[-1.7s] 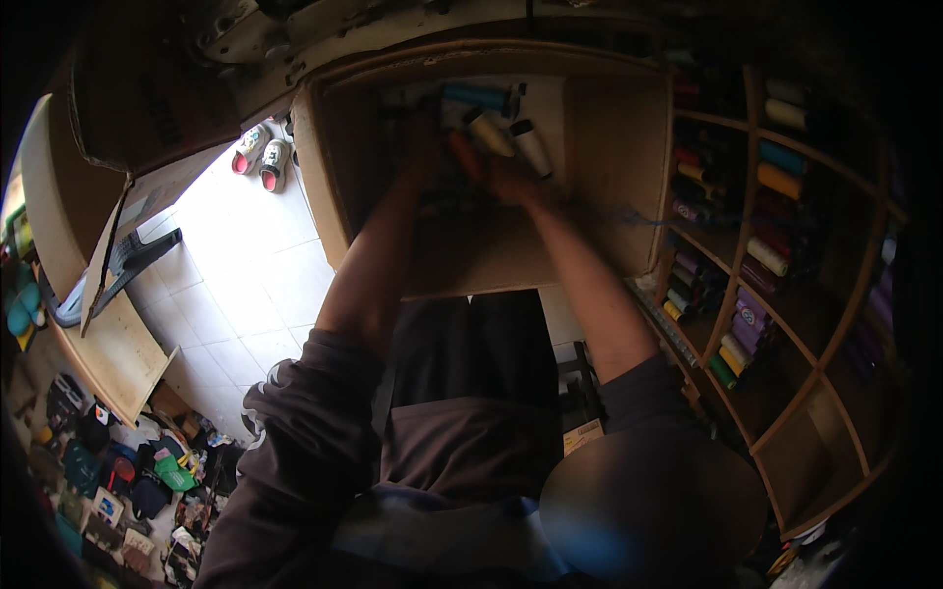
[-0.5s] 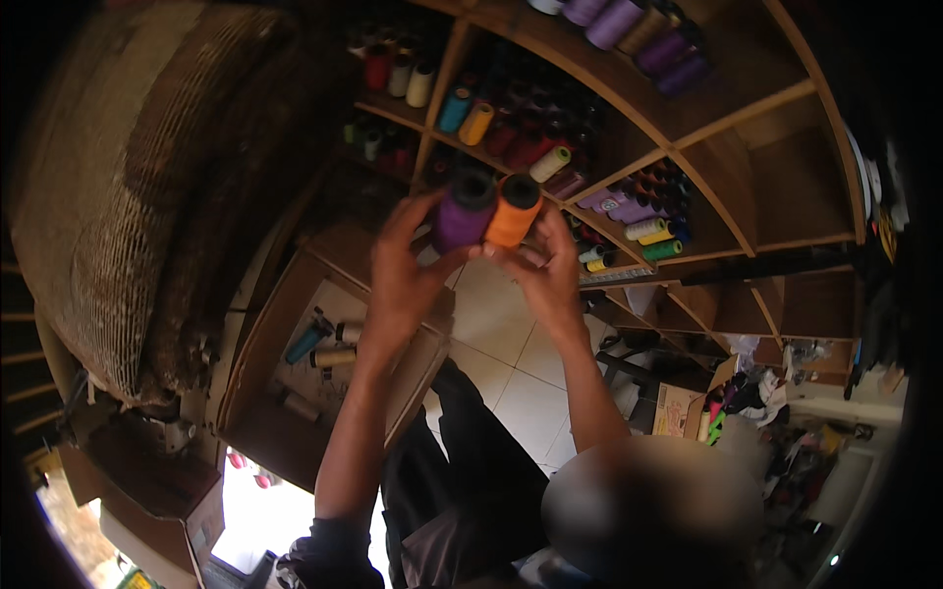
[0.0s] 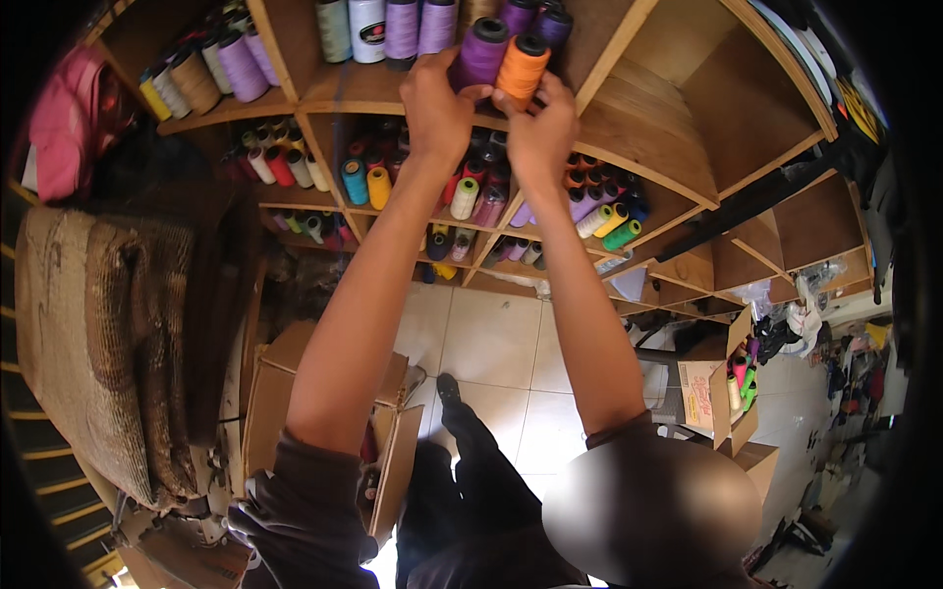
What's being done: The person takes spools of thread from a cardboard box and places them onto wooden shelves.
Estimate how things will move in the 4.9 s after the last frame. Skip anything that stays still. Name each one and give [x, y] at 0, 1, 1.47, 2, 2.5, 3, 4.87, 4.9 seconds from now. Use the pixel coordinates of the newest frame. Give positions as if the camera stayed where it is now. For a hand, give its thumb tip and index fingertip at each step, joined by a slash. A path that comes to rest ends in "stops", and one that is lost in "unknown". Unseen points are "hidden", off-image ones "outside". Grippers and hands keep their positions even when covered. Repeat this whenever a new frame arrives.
orange thread spool: [520, 71] [529, 40] stops
dark grey thread spool: hidden [338, 453] hidden hidden hidden [311, 487] [493, 53] [495, 52]
cream thread spool: [337, 433] [337, 433] [337, 433] [329, 438] [336, 446] [329, 441] [546, 78] [545, 75]
left hand: [483, 82]/[458, 48] [469, 218]/[455, 212] [344, 477]/[346, 476] [370, 475]/[369, 467] [378, 458]/[373, 454] [334, 482]/[318, 474] [510, 80]/[468, 38] [514, 80]/[472, 40]
right hand: [498, 93]/[530, 74] [471, 175]/[482, 169] [367, 460]/[364, 451] [350, 438]/[336, 427] [346, 449]/[341, 432] [338, 450]/[331, 425] [522, 90]/[559, 84] [522, 91]/[559, 86]

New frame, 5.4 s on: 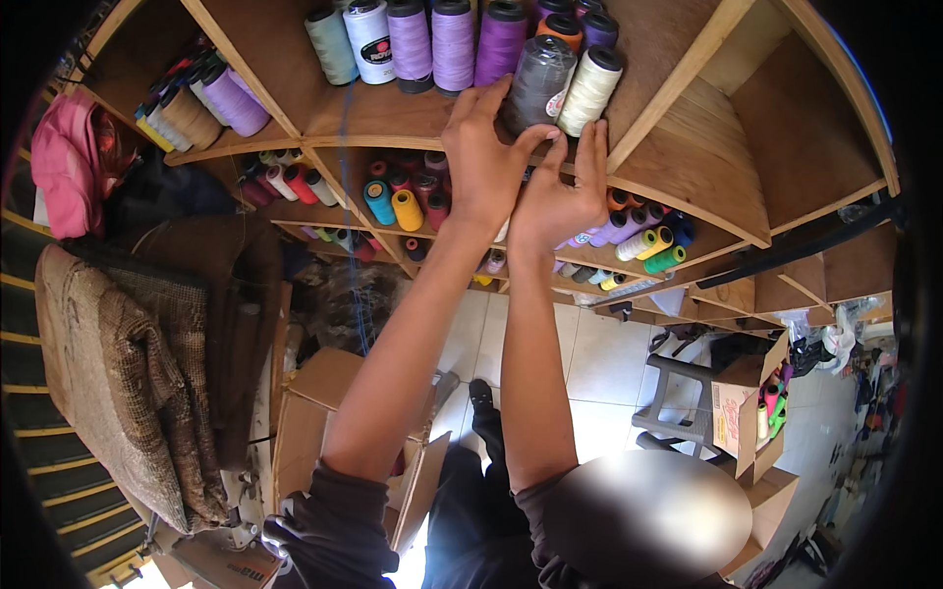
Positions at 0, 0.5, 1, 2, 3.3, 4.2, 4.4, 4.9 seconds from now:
dark grey thread spool: [538, 85] [533, 83] [538, 88] [593, 108] stops
cream thread spool: [588, 91] [586, 77] [592, 79] [590, 69] stops
turquoise thread spool: hidden hidden hidden hidden [332, 444] [289, 477] [299, 415] [320, 85]
white thread spool: hidden hidden hidden hidden [360, 424] [285, 485] [292, 457] [368, 79]
left hand: [547, 129]/[504, 81] [538, 136]/[503, 87] [545, 136]/[510, 90] [579, 159]/[561, 106] [347, 457]/[339, 448] [313, 476]/[296, 463] [335, 413]/[315, 384] [345, 93]/[323, 77]
right hand: [568, 138]/[592, 122] [554, 137]/[586, 112] [557, 153]/[585, 112] [570, 198]/[591, 155] [391, 417]/[378, 400] [343, 465]/[329, 432] [347, 425]/[348, 376] [359, 115]/[375, 64]

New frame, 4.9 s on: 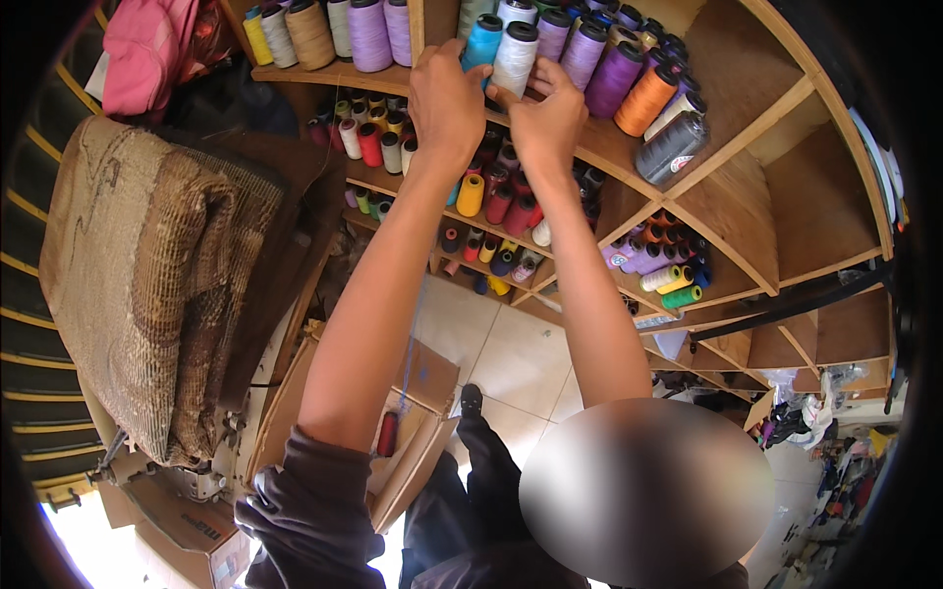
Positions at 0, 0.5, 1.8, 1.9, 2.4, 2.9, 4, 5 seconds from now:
turquoise thread spool: [480, 49] [459, 35] hidden hidden hidden [461, 36] stops
white thread spool: [513, 62] [489, 39] hidden hidden hidden [493, 42] stops
dark red thread spool: [387, 434] hidden [397, 441] [395, 444] [353, 406] [349, 405] [531, 77] [528, 52]
left hand: [484, 65]/[466, 45] [455, 66]/[444, 58] [371, 461]/[359, 454] [365, 468]/[354, 462] [379, 449]/[361, 438] [374, 429]/[355, 399] [339, 375]/[337, 377] [646, 185]/[634, 133]
right hand: [491, 88]/[517, 52] [472, 65]/[502, 55] [391, 424]/[387, 422] [390, 426]/[387, 421] [360, 416]/[361, 395] [353, 431]/[351, 393] [516, 85]/[546, 85] [668, 193]/[688, 184]

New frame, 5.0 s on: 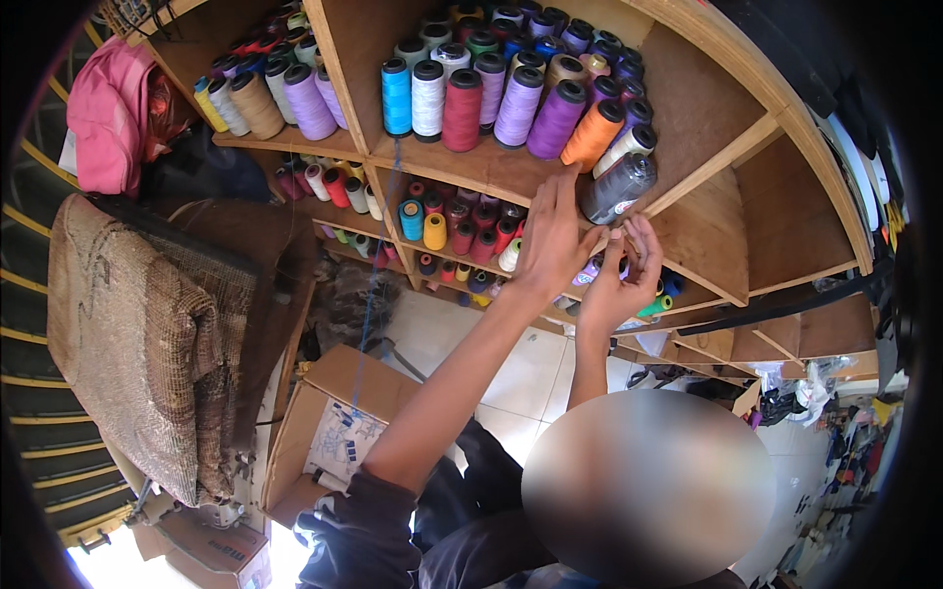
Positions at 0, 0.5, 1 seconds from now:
dark grey thread spool: [617, 187] [516, 146] [503, 131]
left hand: [595, 226]/[581, 175] [511, 189]/[493, 152] [491, 177]/[473, 142]
right hand: [617, 233]/[639, 220] [512, 181]/[539, 155] [496, 164]/[521, 141]

